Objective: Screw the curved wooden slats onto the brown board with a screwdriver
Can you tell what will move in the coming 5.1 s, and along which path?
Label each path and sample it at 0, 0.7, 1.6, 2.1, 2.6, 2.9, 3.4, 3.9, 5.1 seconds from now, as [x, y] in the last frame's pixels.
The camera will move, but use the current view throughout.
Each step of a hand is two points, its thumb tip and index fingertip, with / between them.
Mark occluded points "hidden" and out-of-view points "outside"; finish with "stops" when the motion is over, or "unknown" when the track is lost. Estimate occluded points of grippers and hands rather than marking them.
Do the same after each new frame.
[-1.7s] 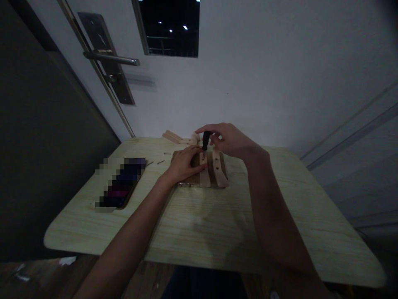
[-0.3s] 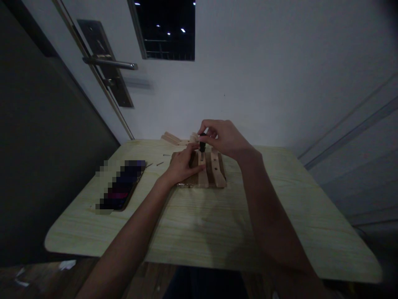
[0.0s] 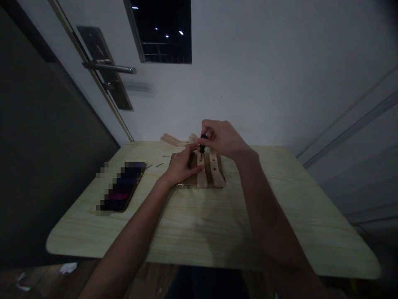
right hand: [198, 142]/[201, 139] [203, 139]/[194, 136] [202, 139]/[197, 136] [207, 138]/[198, 137] [202, 139]/[204, 136] [201, 140]/[196, 136] [207, 139]/[196, 135] [201, 142]/[204, 138] [200, 141]/[196, 138]

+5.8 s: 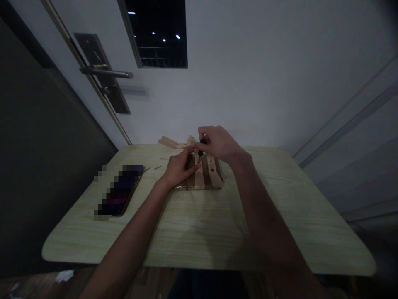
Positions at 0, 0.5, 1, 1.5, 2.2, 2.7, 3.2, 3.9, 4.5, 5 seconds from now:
right hand: [196, 145]/[200, 146] [202, 145]/[196, 147] [195, 148]/[198, 143] [202, 139]/[192, 138] [192, 145]/[200, 142] [201, 141]/[192, 140] [198, 142]/[201, 141] [193, 144]/[201, 143] [203, 143]/[191, 142] [196, 147]/[204, 145]

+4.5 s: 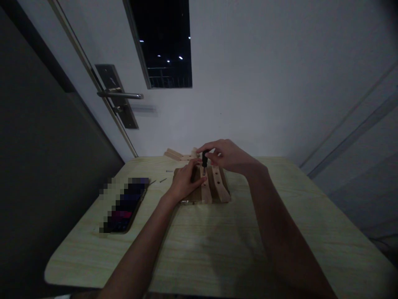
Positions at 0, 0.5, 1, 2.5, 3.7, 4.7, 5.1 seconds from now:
right hand: [209, 155]/[197, 154] [202, 159]/[210, 157] [210, 153]/[200, 155] [203, 157]/[207, 156] [208, 154]/[203, 153] [200, 154]/[201, 155] [204, 153]/[203, 151]

